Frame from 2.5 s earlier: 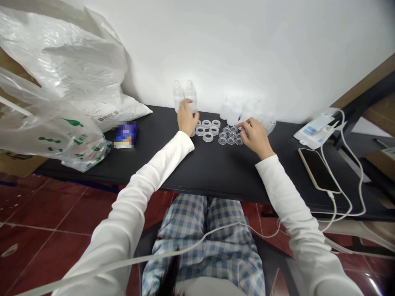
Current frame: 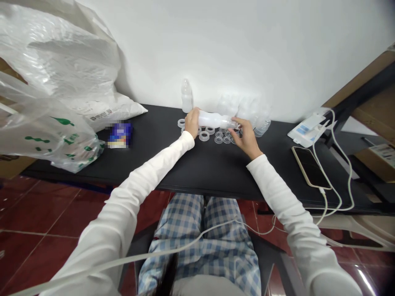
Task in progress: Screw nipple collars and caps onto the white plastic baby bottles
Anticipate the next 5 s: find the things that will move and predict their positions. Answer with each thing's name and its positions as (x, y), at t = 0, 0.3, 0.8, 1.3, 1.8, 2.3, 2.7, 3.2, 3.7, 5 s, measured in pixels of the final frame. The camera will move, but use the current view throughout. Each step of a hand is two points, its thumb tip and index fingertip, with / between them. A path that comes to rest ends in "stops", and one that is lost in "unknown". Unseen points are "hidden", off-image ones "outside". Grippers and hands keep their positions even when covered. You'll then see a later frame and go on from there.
white plastic baby bottle: (210, 120) (212, 121) (206, 113) (203, 103) (211, 107) stops
white screw collar ring: (228, 123) (229, 124) (235, 121) (239, 120) (240, 122) (229, 126) (224, 129) (220, 130) (219, 128) (225, 129)
clear bottle cap: (236, 125) (238, 126) (242, 124) (246, 123) (246, 124) (236, 128) (233, 131) (229, 132) (228, 131) (235, 130)
left hand: (198, 105)/(202, 117) (201, 107)/(204, 117) (193, 101)/(199, 110) (208, 114)/(202, 102) (210, 119)/(207, 106) (222, 133)/(223, 131) (223, 134)/(221, 133) (219, 133)/(214, 135) (216, 133)/(213, 133) (223, 130)/(220, 131)
right hand: (231, 129)/(230, 122) (226, 133)/(231, 120) (236, 126)/(232, 123) (234, 125)/(241, 115) (235, 124)/(241, 114) (227, 130)/(232, 121) (225, 132)/(229, 125) (221, 134)/(224, 127) (221, 135)/(222, 125) (227, 129)/(232, 131)

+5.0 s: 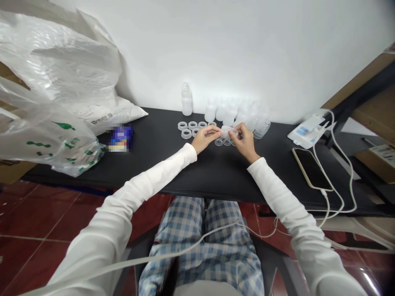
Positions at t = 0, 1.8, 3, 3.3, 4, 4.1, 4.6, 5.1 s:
white screw collar ring: (225, 132) (205, 125) (216, 125) (222, 130) (220, 132) (220, 132) (202, 124) (172, 129)
clear bottle cap: (235, 132) (280, 116) hidden hidden hidden hidden hidden hidden
clear silicone nipple: hidden (206, 124) (223, 130) (227, 136) (226, 136) (226, 136) (236, 132) (246, 137)
left hand: (223, 132)/(220, 133) (203, 117)/(203, 123) (218, 129)/(211, 129) (223, 136)/(216, 135) (223, 137)/(220, 127) (223, 136)/(222, 128) (201, 111)/(202, 122) (175, 131)/(171, 125)
right hand: (227, 131)/(232, 133) (269, 118)/(286, 103) (231, 134)/(230, 127) (223, 138)/(223, 131) (221, 138)/(220, 132) (221, 138)/(220, 133) (233, 132)/(230, 128) (245, 140)/(246, 137)

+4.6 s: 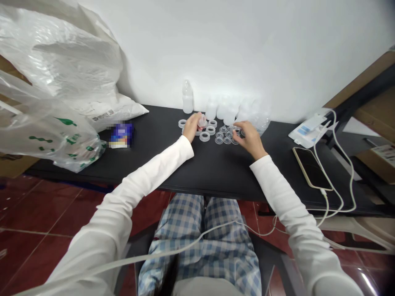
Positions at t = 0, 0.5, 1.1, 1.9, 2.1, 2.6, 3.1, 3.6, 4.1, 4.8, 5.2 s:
white plastic baby bottle: (188, 100) (188, 100) (188, 100) (188, 100) (188, 98) (200, 102) (207, 107) (217, 128) (200, 126) (202, 113) (204, 113)
white screw collar ring: (202, 122) (172, 126) (169, 128) (165, 130) stops
clear silicone nipple: (236, 131) (247, 136) (245, 139) stops
white screw collar ring: (187, 89) (187, 89) (187, 89) (187, 89) (187, 88) (200, 93) (219, 103) (231, 127) (217, 126) (209, 102) (202, 99)
clear bottle cap: (186, 83) (186, 83) (186, 83) (186, 83) (187, 83) (201, 88) (224, 101) (237, 127) (224, 127) (241, 121) (256, 117)
clear silicone nipple: hidden hidden hidden hidden hidden hidden hidden hidden hidden (214, 95) (200, 91)
white screw collar ring: (205, 136) (205, 136) (205, 136) (195, 135) (187, 146) stops
white screw collar ring: (193, 123) (193, 123) (185, 122) (176, 122) stops
white screw collar ring: (202, 123) (202, 123) (203, 123) hidden hidden hidden hidden (187, 122) stops
white screw collar ring: (212, 123) (212, 123) (212, 123) (197, 121) stops
white screw collar ring: (210, 130) (210, 130) (210, 130) (197, 129) stops
white screw collar ring: (196, 130) (196, 130) (199, 130) hidden hidden hidden hidden hidden hidden (186, 131) hidden
left hand: (201, 109)/(203, 120) (176, 129)/(171, 122) (199, 130)/(203, 120) (200, 121)/(199, 112) (197, 107)/(184, 91) (204, 109)/(194, 98) (206, 115)/(206, 100) (219, 135)/(221, 123) (210, 114)/(209, 128) (205, 112)/(206, 109) (206, 114)/(200, 109)
right hand: (234, 131)/(230, 126) (245, 139)/(246, 136) (246, 129)/(246, 130) (242, 130)/(241, 131) (241, 130)/(240, 132) (238, 131)/(237, 132) (237, 126)/(234, 122) (238, 116)/(228, 125) (217, 135)/(217, 127) (235, 122)/(239, 114) (248, 115)/(257, 107)

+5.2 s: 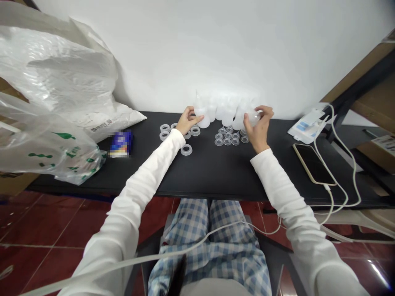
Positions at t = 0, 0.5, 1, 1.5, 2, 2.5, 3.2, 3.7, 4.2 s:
white plastic baby bottle: (202, 116) (201, 118) (210, 123) (212, 133) (194, 123) (215, 117) stops
white screw collar ring: (199, 103) (211, 112) (225, 123) (230, 131) (235, 123) (241, 119) (239, 120) (235, 124) (229, 126)
clear bottle cap: (254, 118) (265, 118) hidden hidden hidden hidden hidden hidden hidden
clear silicone nipple: (197, 95) (219, 109) (231, 124) hidden hidden hidden hidden hidden hidden
white screw collar ring: (185, 126) (185, 126) (185, 126) (185, 126) (185, 126) (185, 126) (185, 126) (185, 126) (177, 125)
left hand: (203, 117)/(198, 112) (206, 125)/(203, 112) (214, 131)/(216, 118) (218, 120)/(217, 133) (196, 109)/(201, 123) (217, 123)/(212, 115) (199, 144)/(198, 142) (196, 133)/(202, 128) (193, 128)/(196, 120)
right hand: (245, 115)/(254, 106) (262, 112)/(263, 108) (222, 127)/(223, 117) (222, 129)/(223, 123) (227, 126)/(225, 124) (234, 122)/(242, 113) (233, 120)/(237, 115) (228, 123)/(234, 118) (224, 126)/(228, 122)

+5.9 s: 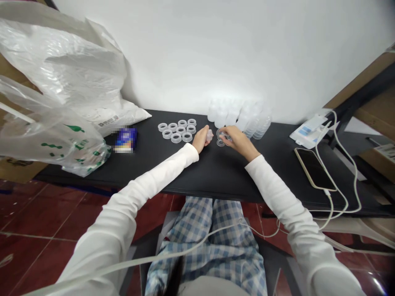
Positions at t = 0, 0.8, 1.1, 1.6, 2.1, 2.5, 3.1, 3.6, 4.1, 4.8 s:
white screw collar ring: (209, 135) (207, 133) (207, 130) (198, 126) (198, 126) (198, 126) (207, 131) (209, 131) (212, 130) (216, 132)
clear silicone nipple: (223, 134) (256, 143) stops
clear silicone nipple: (220, 143) (220, 143) (220, 143) (220, 143) (220, 143) (220, 143) (220, 143) (216, 141) (217, 139) (217, 134)
left hand: (208, 124)/(210, 136) (204, 138)/(205, 133) (206, 136)/(210, 133) (206, 138)/(208, 134) (206, 138)/(211, 137) (207, 138)/(206, 127) (207, 138)/(212, 132) (209, 130)/(210, 129) (207, 125)/(210, 127) (217, 130)/(214, 128)
right hand: (219, 138)/(216, 135) (259, 140)/(259, 139) (243, 129)/(241, 128) (217, 150)/(217, 152) (217, 152)/(216, 153) (218, 146)/(215, 148) (218, 144)/(217, 140) (219, 143)/(216, 143) (216, 139)/(216, 136) (216, 128)/(219, 132)

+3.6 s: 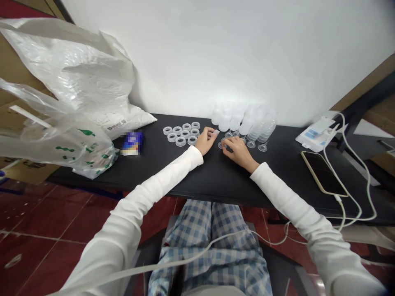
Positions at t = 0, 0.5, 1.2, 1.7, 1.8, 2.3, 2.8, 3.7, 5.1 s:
white plastic baby bottle: (225, 119) (225, 119) (225, 119) (225, 119) (225, 119) (225, 119) (225, 119) (225, 119) (216, 129)
white screw collar ring: (214, 134) (217, 134) (221, 135) (219, 135) (219, 134) (219, 134) (219, 133) (220, 134) (230, 130)
clear silicone nipple: (221, 145) (222, 143) (222, 138) (219, 137) (219, 137) (219, 137) (219, 135) (221, 136) (236, 132)
left hand: (214, 134)/(214, 133) (212, 129)/(214, 131) (222, 133)/(219, 131) (221, 134)/(219, 130) (221, 133)/(219, 130) (222, 133)/(219, 132) (221, 135)/(214, 132) (220, 133)/(218, 130) (211, 133)/(216, 122)
right hand: (224, 147)/(221, 147) (221, 142)/(221, 139) (221, 132)/(224, 135) (221, 132)/(221, 133) (220, 132)/(221, 136) (219, 133)/(222, 137) (221, 134)/(223, 133) (225, 132)/(221, 132) (231, 132)/(230, 127)

